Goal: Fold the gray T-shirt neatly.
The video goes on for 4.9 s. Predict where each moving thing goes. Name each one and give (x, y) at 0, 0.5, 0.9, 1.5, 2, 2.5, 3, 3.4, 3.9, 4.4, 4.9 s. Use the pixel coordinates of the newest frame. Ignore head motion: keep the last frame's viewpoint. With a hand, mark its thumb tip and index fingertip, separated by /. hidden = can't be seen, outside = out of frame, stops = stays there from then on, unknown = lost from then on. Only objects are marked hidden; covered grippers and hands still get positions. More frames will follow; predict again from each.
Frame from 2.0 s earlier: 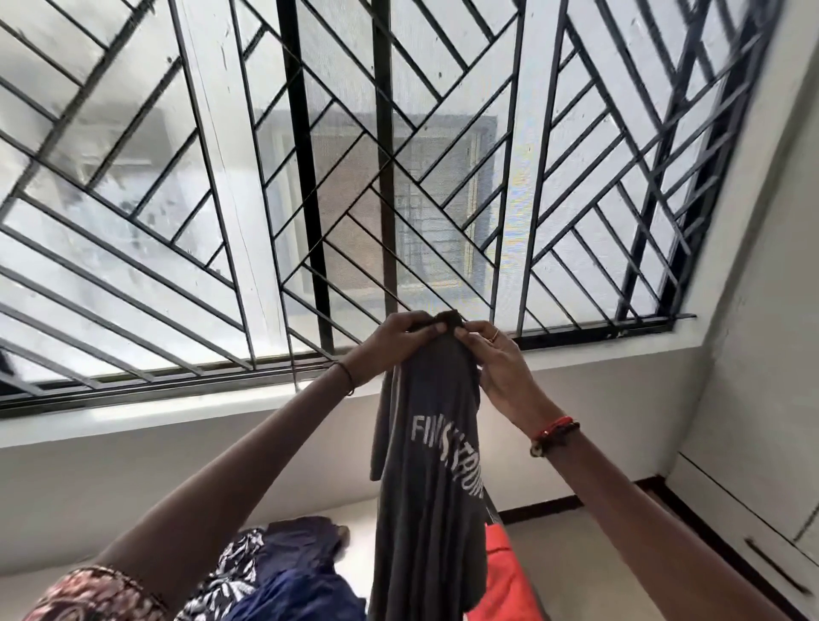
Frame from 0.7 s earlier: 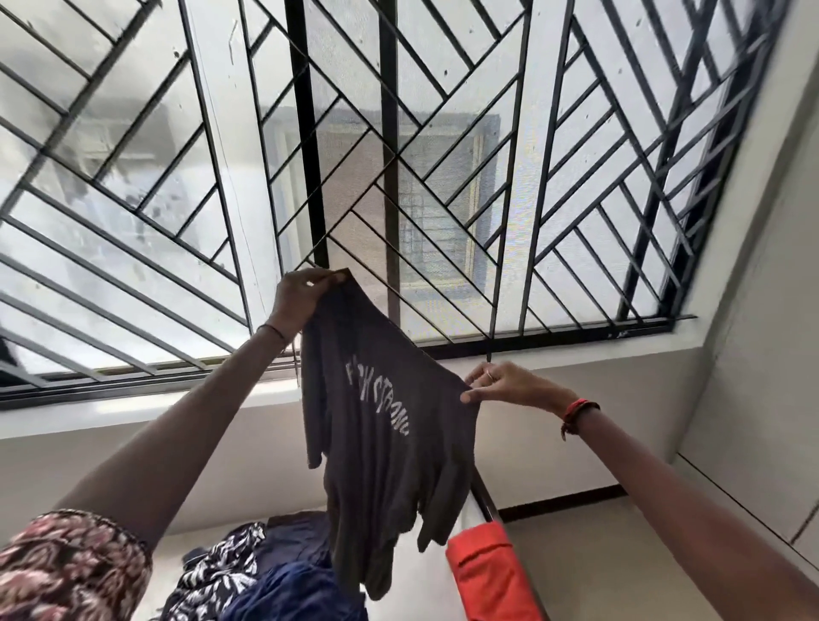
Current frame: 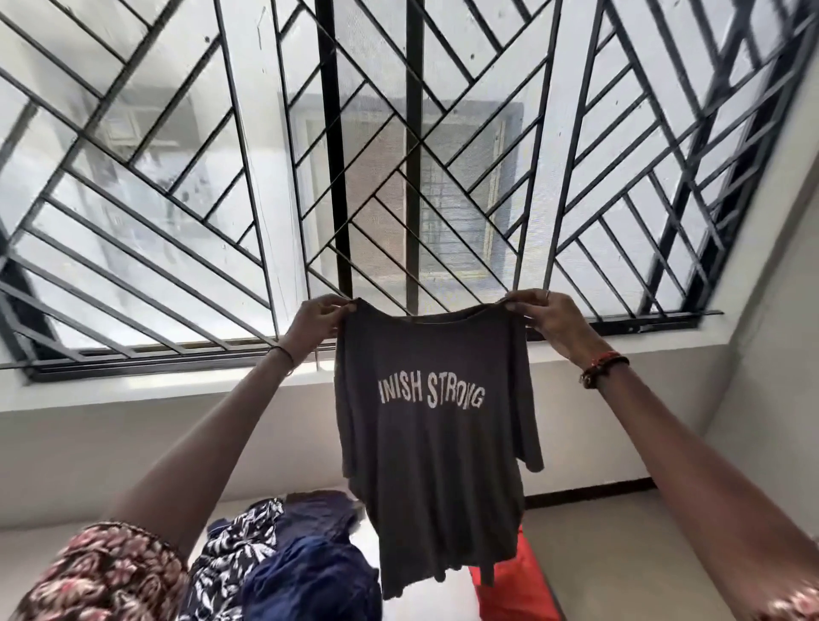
gray T-shirt with white lettering: (435, 435) (466, 431) (440, 456) (450, 432) (448, 453) (428, 428) (406, 401) (406, 419) (404, 406) (393, 364) (395, 383)
left hand: (353, 309)/(353, 309) (369, 290)/(374, 299) (409, 318)/(411, 323) (438, 312)/(439, 316) (444, 309)/(444, 306) (443, 274)/(448, 276) (432, 262)/(436, 263) (425, 256)/(433, 250) (409, 227)/(418, 223) (397, 199)/(407, 202) (399, 191)/(402, 190)
right hand: (506, 312)/(506, 300) (580, 297)/(562, 295) (478, 314)/(488, 318) (444, 305)/(448, 306) (453, 297)/(450, 297) (471, 351)/(474, 336) (485, 380)/(474, 345) (477, 423)/(463, 420) (459, 432)/(463, 433) (473, 407)/(465, 413) (465, 418)/(458, 427)

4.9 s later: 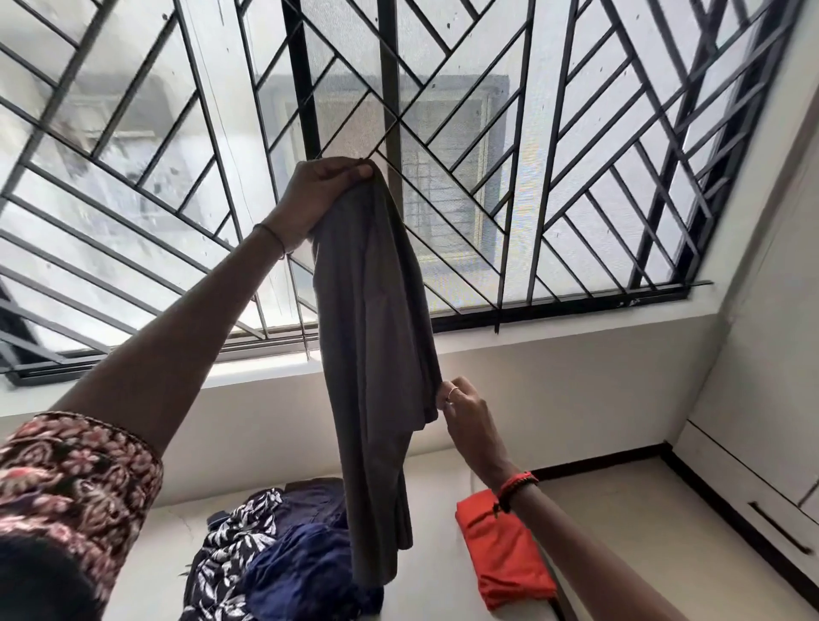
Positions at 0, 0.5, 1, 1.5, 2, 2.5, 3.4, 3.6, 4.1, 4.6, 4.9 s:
gray T-shirt with white lettering: (375, 371) (375, 367) (350, 371) (362, 372) (399, 403) (398, 418) (410, 366) (423, 434) outside outside outside
left hand: (367, 171)/(371, 170) (372, 173)/(376, 172) (321, 189)/(322, 189) (276, 223)/(274, 220) (309, 284)/(308, 279) (321, 316)/(333, 327) (348, 324)/(347, 325) (350, 452)/(352, 443) outside outside outside
right hand: (450, 402)/(443, 411) (407, 420)/(422, 413) (448, 403)/(447, 398) (509, 320)/(502, 311) (525, 324)/(521, 317) (532, 368)/(532, 362) (506, 351)/(503, 349) (508, 439)/(501, 436) outside outside outside

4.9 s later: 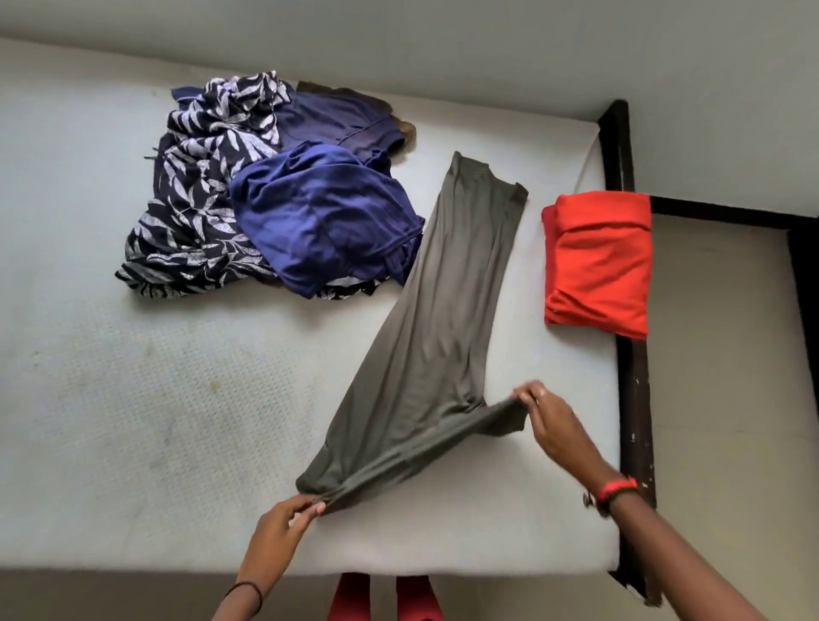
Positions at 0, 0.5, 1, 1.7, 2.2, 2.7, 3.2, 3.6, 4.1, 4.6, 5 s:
gray T-shirt with white lettering: (422, 352) (421, 331) (418, 327) (420, 380) (432, 347) (438, 337) (438, 336) (432, 387) (435, 371) (438, 360) (434, 355)
left hand: (322, 510)/(327, 509) (303, 470)/(300, 472) (307, 478)/(309, 485) (334, 552)/(313, 562) (360, 415)/(354, 424) (371, 449)/(373, 415) (369, 461)/(392, 415) (368, 527)/(395, 475) (400, 422)/(386, 428) (402, 394)/(394, 357) (391, 451)/(412, 412)
right hand: (521, 391)/(515, 400) (417, 297)/(418, 301) (371, 491)/(360, 412) (367, 574)/(334, 505) (411, 422)/(404, 407) (417, 417)/(438, 381) (418, 464)/(413, 431) (431, 540)/(407, 484) (465, 443)/(446, 446) (467, 393)/(471, 366) (453, 451)/(445, 413)

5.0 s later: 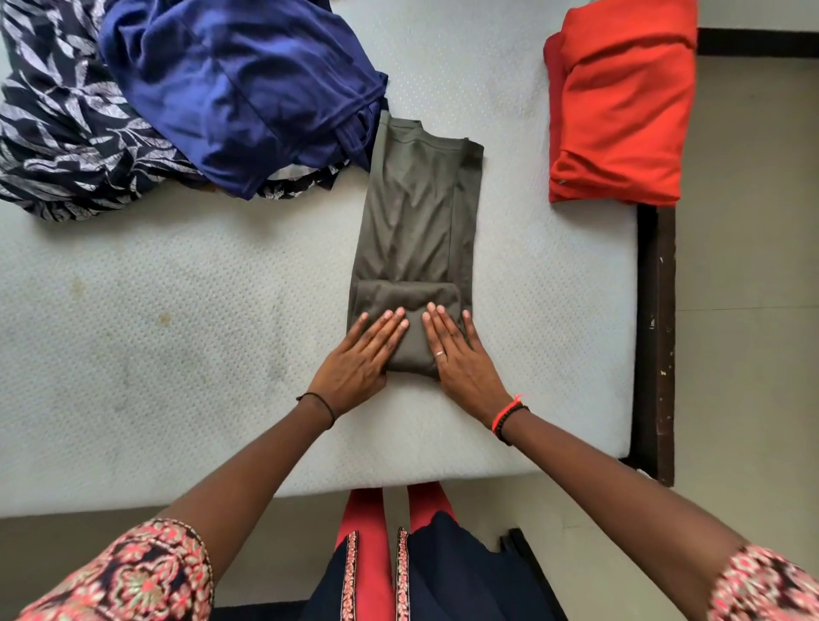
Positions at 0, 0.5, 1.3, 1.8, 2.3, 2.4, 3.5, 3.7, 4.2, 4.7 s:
gray T-shirt with white lettering: (416, 253) (411, 317) (412, 299) (415, 291) (423, 290) (433, 289) (608, 286) (612, 285) (606, 276) (626, 268)
dark blue T-shirt: (241, 83) (241, 83) (241, 83) (241, 83) (241, 83) (241, 83) (241, 83) (241, 83) (241, 83) (258, 88)
left hand: (376, 366)/(396, 322) (381, 423)/(395, 384) (390, 248)/(387, 238) (367, 258)/(342, 257) (399, 267)/(389, 262) (406, 268)/(396, 259) (573, 273)/(558, 237) (575, 270)/(559, 237) (516, 243)/(502, 212) (261, 107)/(246, 108)
right hand: (447, 359)/(435, 319) (439, 433)/(423, 376) (459, 266)/(455, 257) (456, 267)/(477, 286) (444, 268)/(455, 263) (456, 268)/(463, 263) (616, 280)/(631, 291) (622, 280)/(638, 290) (607, 276)/(648, 255) (399, 134)/(402, 137)

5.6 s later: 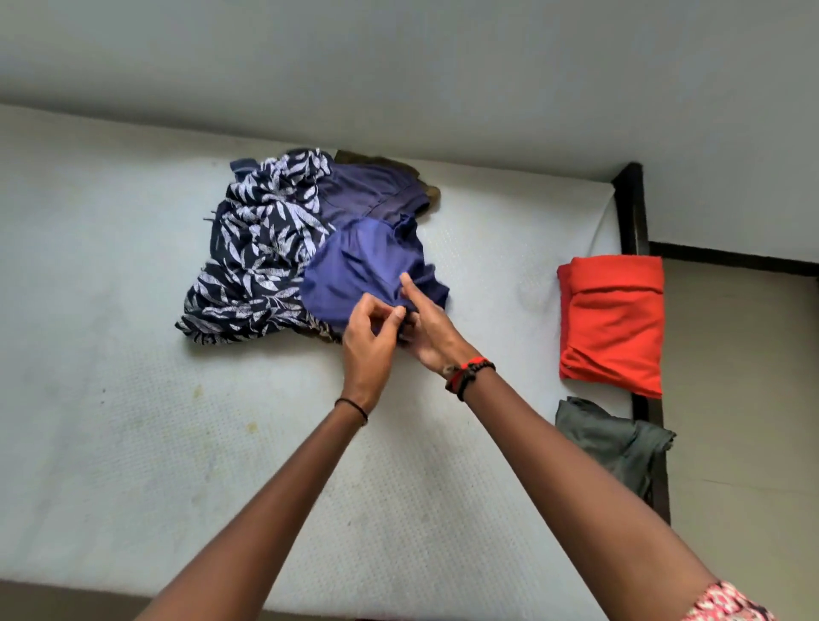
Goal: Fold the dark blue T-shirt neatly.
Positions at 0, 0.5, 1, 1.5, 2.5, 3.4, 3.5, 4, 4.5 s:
dark blue T-shirt: (369, 271) (478, 241) (796, 139) outside outside outside outside outside outside
left hand: (401, 309)/(394, 320) (550, 239)/(445, 141) unknown
right hand: (392, 278)/(381, 293) (522, 126)/(517, 127) unknown

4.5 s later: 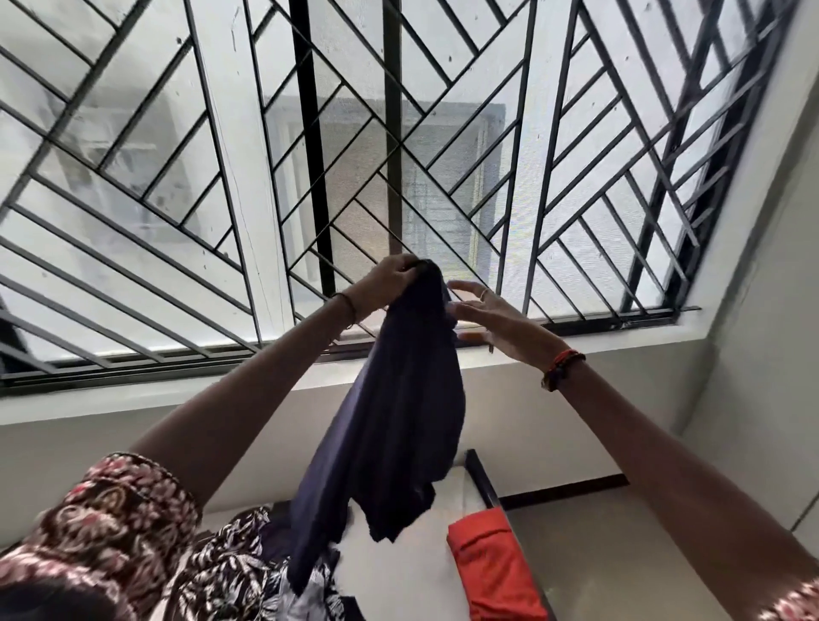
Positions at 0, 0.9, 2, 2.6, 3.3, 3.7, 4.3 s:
dark blue T-shirt: (394, 416) (455, 451) (412, 440) (451, 483) (397, 466) (382, 445) (415, 461)
left hand: (422, 269)/(429, 276) (421, 357)/(432, 352) (371, 270)/(374, 268) (397, 346)/(394, 316) (410, 304)/(412, 303) (359, 298)/(361, 305) (346, 363)/(349, 366)
right hand: (445, 307)/(443, 292) (448, 275)/(435, 283) (453, 350)/(450, 347) (416, 340)/(426, 336) (422, 385)/(413, 377) (442, 365)/(437, 360) (423, 339)/(422, 334)

